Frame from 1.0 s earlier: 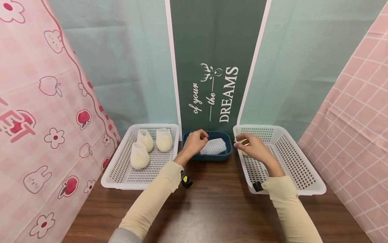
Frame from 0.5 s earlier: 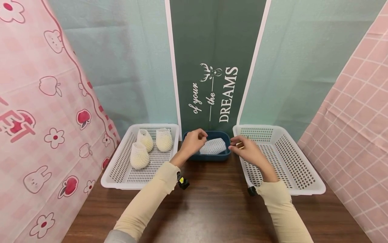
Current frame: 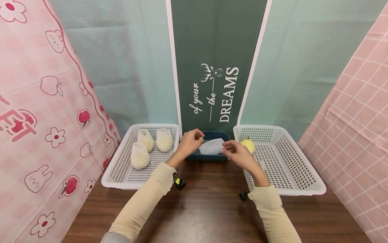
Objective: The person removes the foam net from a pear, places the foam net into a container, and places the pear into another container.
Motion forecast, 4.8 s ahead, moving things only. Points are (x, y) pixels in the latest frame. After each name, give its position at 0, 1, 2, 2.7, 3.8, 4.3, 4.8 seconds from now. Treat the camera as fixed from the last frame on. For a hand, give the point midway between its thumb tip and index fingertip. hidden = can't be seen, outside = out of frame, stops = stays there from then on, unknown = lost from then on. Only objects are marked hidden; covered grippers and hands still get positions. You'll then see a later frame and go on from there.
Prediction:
left hand: (207, 137) (198, 137) (182, 132) (172, 129) (168, 130) (165, 134) (165, 137)
right hand: (227, 149) (201, 160) (181, 157) (177, 156) stops

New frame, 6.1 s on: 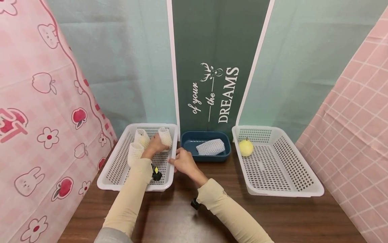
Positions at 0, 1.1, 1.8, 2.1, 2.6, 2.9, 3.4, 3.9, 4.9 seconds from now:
yellow pear: (166, 142) (166, 142) (165, 141) (165, 140) (164, 139) (164, 137) (164, 135) (164, 134) (167, 131)
white foam net sleeve: (165, 138) (166, 138) (165, 137) (164, 136) (164, 135) (163, 135) (164, 133) (164, 131) (167, 128)
left hand: (166, 142) (167, 142) (166, 141) (166, 139) (165, 138) (164, 137) (165, 136) (166, 135) (170, 132)

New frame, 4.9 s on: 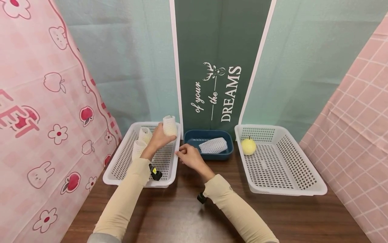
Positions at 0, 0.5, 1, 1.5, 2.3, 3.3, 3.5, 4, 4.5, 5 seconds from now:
yellow pear: (170, 130) (173, 128) (176, 128) (181, 129) (189, 132) (196, 136) (198, 137) (201, 139) (204, 141) (206, 142)
white foam net sleeve: (170, 126) (172, 125) (175, 125) (181, 126) (189, 128) (197, 132) (198, 133) (202, 135) (204, 137) (207, 138)
left hand: (173, 131) (176, 129) (179, 129) (185, 129) (192, 131) (200, 136) (202, 137) (206, 139) (207, 140) (209, 142)
right hand: (180, 152) (184, 145) (189, 141) (194, 140) (201, 137) (207, 140) (209, 141) (213, 143) (215, 145) (218, 146)

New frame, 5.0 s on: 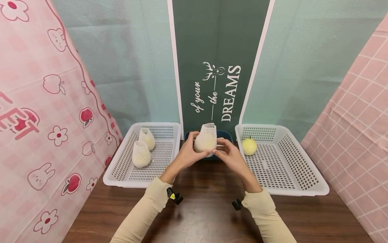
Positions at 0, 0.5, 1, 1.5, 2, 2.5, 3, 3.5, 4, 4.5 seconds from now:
right hand: (218, 146) (220, 146) (220, 147) (220, 147) (220, 148) (219, 149) (218, 149) (229, 141) (235, 135) (232, 138)

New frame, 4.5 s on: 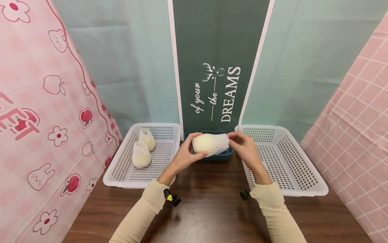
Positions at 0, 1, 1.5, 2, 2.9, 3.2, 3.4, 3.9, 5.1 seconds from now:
yellow pear: (206, 144) (206, 146) (208, 147) (209, 147) (209, 147) (209, 146) (209, 147) (209, 145) (215, 143)
right hand: (232, 139) (227, 141) (226, 144) (223, 146) (219, 148) (219, 147) (219, 147) (220, 146) (224, 143)

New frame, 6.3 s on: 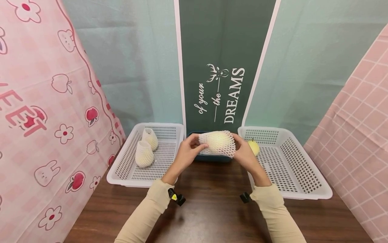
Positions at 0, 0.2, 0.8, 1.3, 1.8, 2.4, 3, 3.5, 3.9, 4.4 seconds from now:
yellow pear: (219, 142) (219, 142) (221, 141) (225, 139) (226, 139) (229, 138) (232, 137) (235, 137) (238, 138) (241, 138)
white foam net sleeve: (218, 143) (218, 143) (217, 142) (217, 139) (215, 139) (213, 138) stops
left hand: (210, 144) (210, 143) (211, 142) (211, 141) (208, 140) (205, 138) stops
right hand: (229, 142) (229, 142) (231, 141) (234, 139) (234, 139) (235, 138) (237, 137) (240, 137) (242, 136) (245, 136)

